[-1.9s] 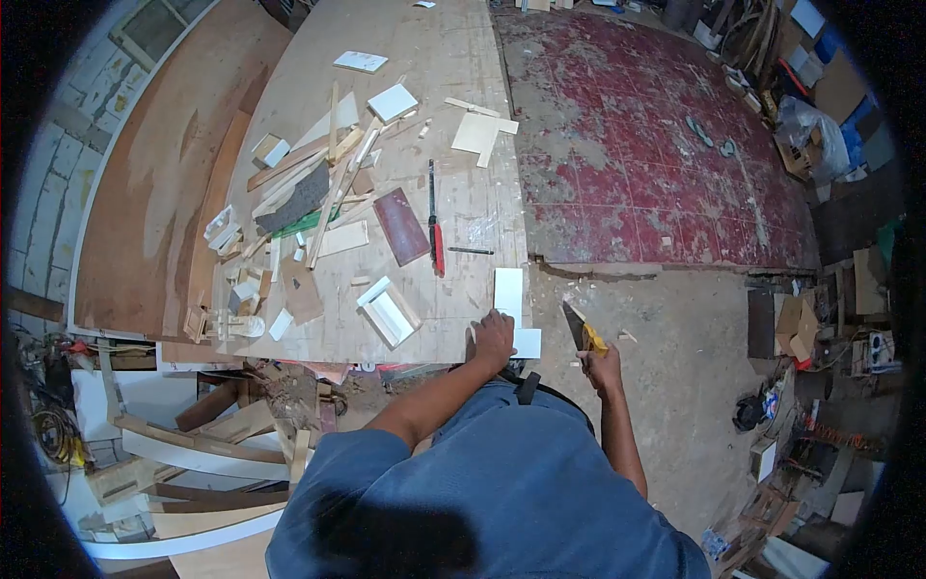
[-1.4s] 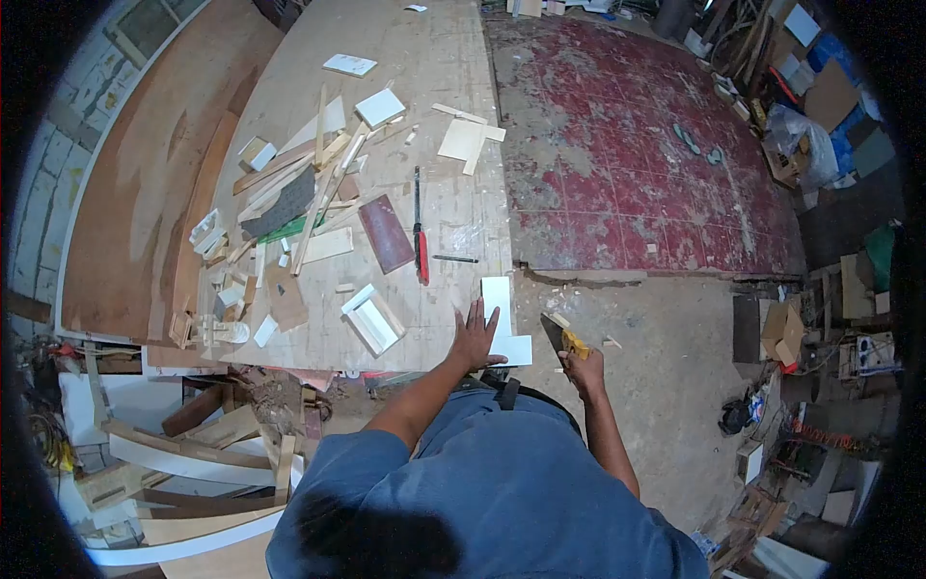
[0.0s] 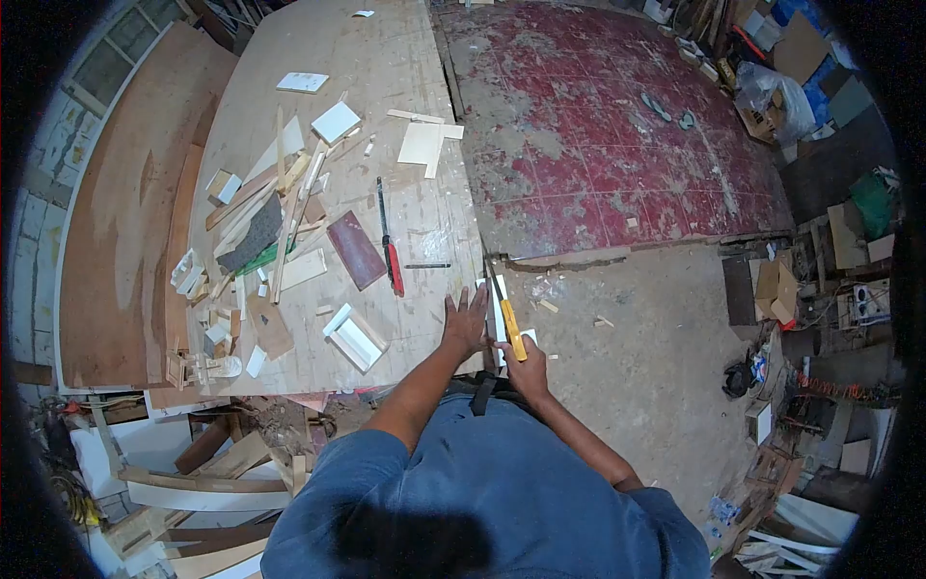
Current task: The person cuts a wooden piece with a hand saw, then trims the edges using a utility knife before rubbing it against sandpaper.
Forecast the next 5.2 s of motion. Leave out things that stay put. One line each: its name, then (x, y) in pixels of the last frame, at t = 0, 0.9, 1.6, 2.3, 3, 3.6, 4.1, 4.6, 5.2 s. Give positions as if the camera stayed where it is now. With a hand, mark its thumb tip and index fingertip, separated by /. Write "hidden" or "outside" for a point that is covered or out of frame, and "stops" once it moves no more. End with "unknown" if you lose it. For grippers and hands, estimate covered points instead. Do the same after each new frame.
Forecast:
hand saw with yellow handle: (505, 307) (497, 340) (500, 337) (501, 333) (500, 321) (503, 312) (504, 309) (499, 312) (505, 306)
right hand: (503, 344)/(512, 350) (492, 377)/(501, 384) (498, 374)/(506, 382) (498, 370)/(506, 378) (499, 356)/(507, 368) (506, 347)/(514, 358) (505, 342)/(514, 352) (500, 345)/(508, 354) (509, 337)/(516, 347)

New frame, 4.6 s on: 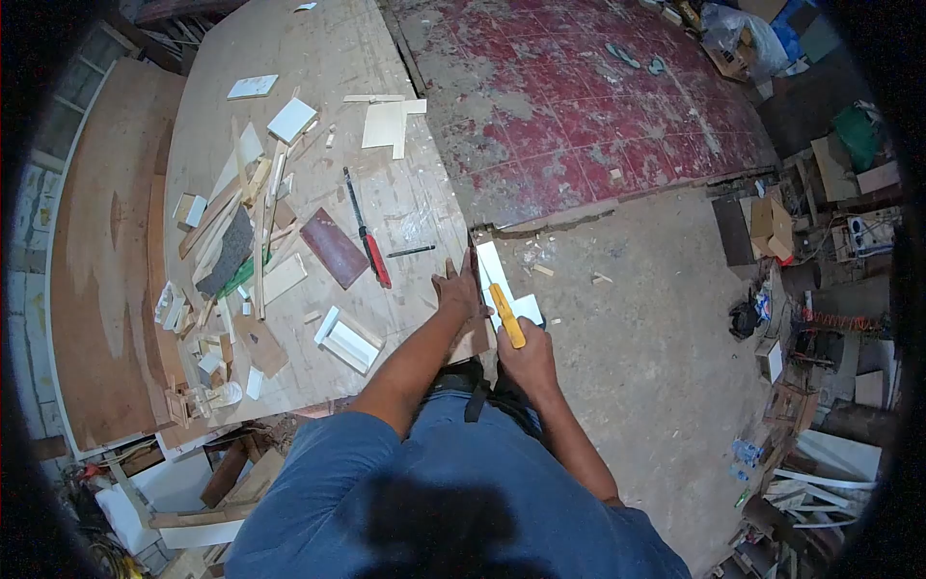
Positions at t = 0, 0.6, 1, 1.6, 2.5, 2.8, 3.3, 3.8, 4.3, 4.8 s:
hand saw with yellow handle: (495, 291) (501, 284) (502, 286) (501, 291) (506, 328) (509, 327) (510, 328) (510, 339) (517, 332) (510, 337)
right hand: (502, 327)/(512, 335) (510, 318)/(520, 327) (514, 324)/(523, 333) (512, 332)/(523, 338) (511, 370)/(522, 377) (513, 371)/(523, 377) (514, 374)/(524, 380) (514, 382)/(522, 385) (527, 376)/(531, 387) (515, 378)/(526, 384)

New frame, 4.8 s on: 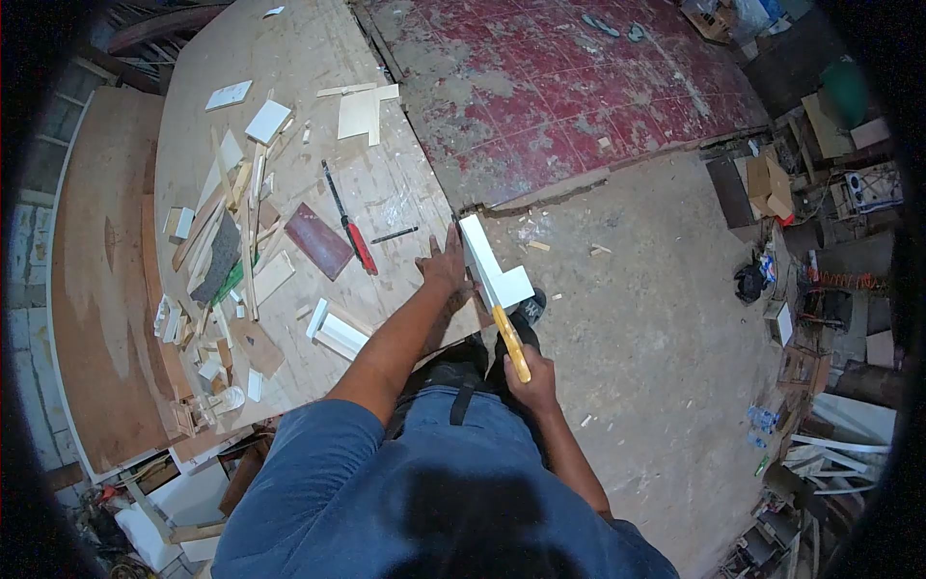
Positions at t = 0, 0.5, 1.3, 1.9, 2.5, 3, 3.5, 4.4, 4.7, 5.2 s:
hand saw with yellow handle: (498, 311) (502, 295) (543, 244) (520, 243) (518, 244) (460, 186) (457, 204) (452, 195) (447, 197) (437, 181)
right hand: (506, 354)/(519, 360) (514, 343)/(525, 352) (527, 276)/(541, 272) (517, 282)/(529, 268) (519, 278)/(531, 271) (477, 214)/(486, 220) (465, 233)/(478, 242) (448, 209)/(461, 216) (445, 209)/(457, 213) (440, 175)/(457, 147)

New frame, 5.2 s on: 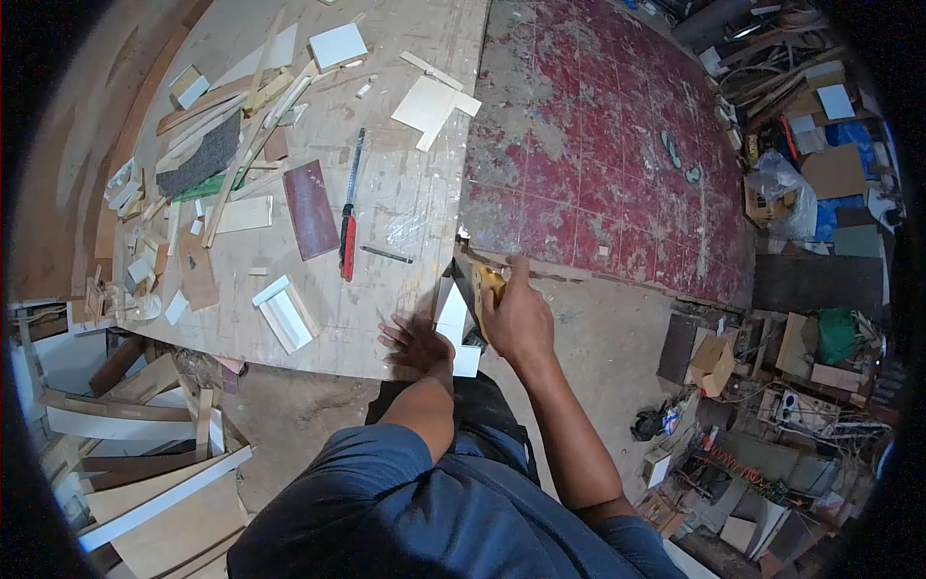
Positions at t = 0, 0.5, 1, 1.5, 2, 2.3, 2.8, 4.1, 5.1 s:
hand saw with yellow handle: (480, 285) (466, 287) (474, 290) (478, 296) (471, 306) (472, 288) (473, 295) (487, 306) (484, 332)
right hand: (488, 284)/(518, 263) (474, 270)/(480, 263) (487, 279)/(484, 276) (483, 269)/(484, 271) (470, 246)/(470, 254) (473, 246)/(472, 257) (477, 254)/(473, 266) (486, 253)/(487, 268) (481, 271)/(483, 277)

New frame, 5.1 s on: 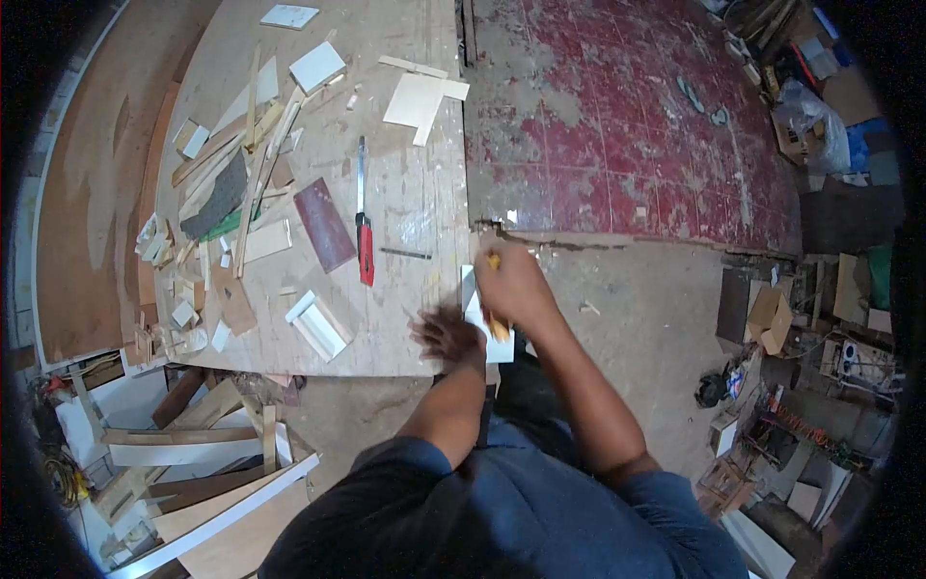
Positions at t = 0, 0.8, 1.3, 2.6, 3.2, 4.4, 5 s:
hand saw with yellow handle: (493, 318) (486, 307) (491, 315) (457, 331) (469, 314) (492, 296) (429, 225)
white L-shaped wooden piece: (476, 313) (478, 313) (481, 313) (473, 319) (476, 318) (462, 279) (422, 186)
left hand: (456, 312)/(420, 311) (454, 310)/(417, 311) (454, 312)/(418, 314) (465, 325)/(429, 309) (464, 321)/(437, 303) (441, 314)/(418, 292) (319, 353)/(318, 337)
right hand: (479, 257)/(486, 262) (485, 272)/(484, 280) (488, 270)/(487, 281) (472, 310)/(479, 333) (477, 310)/(480, 325) (495, 342)/(499, 351) (436, 286)/(446, 292)

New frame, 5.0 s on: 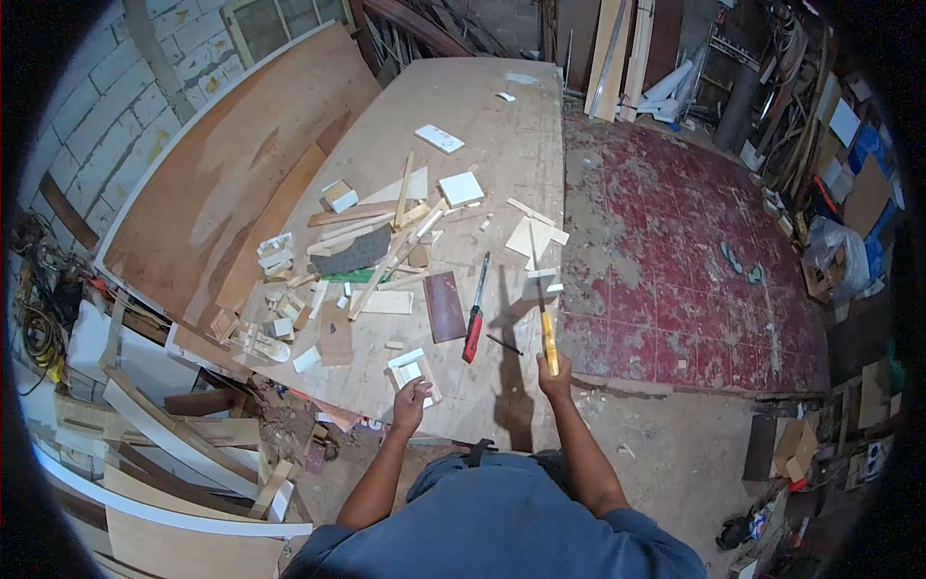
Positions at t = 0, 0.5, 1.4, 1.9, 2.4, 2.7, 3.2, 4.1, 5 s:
hand saw with yellow handle: (544, 310) (549, 307) (537, 303) (547, 298) (510, 355) (500, 359) (554, 328) (628, 399) (573, 394)
white L-shaped wooden piece: (546, 282) (546, 283) (537, 284) (536, 295) (502, 346) (492, 349) (486, 353) (536, 407) (544, 416)
left hand: (424, 387)/(424, 377) (513, 286)/(505, 274) (503, 280)/(493, 279) (490, 274)/(483, 281) (463, 340)/(458, 351) (455, 347)/(446, 348) (462, 347)/(456, 338) (539, 370)/(536, 376) (527, 410)/(544, 370)
right hand: (539, 354)/(543, 362) (545, 351)/(550, 361) (556, 344)/(563, 346) (571, 335)/(577, 340) (536, 382)/(543, 383) (537, 399)/(544, 396) (574, 376)/(580, 379) (613, 429)/(612, 439) (563, 423)/(564, 434)

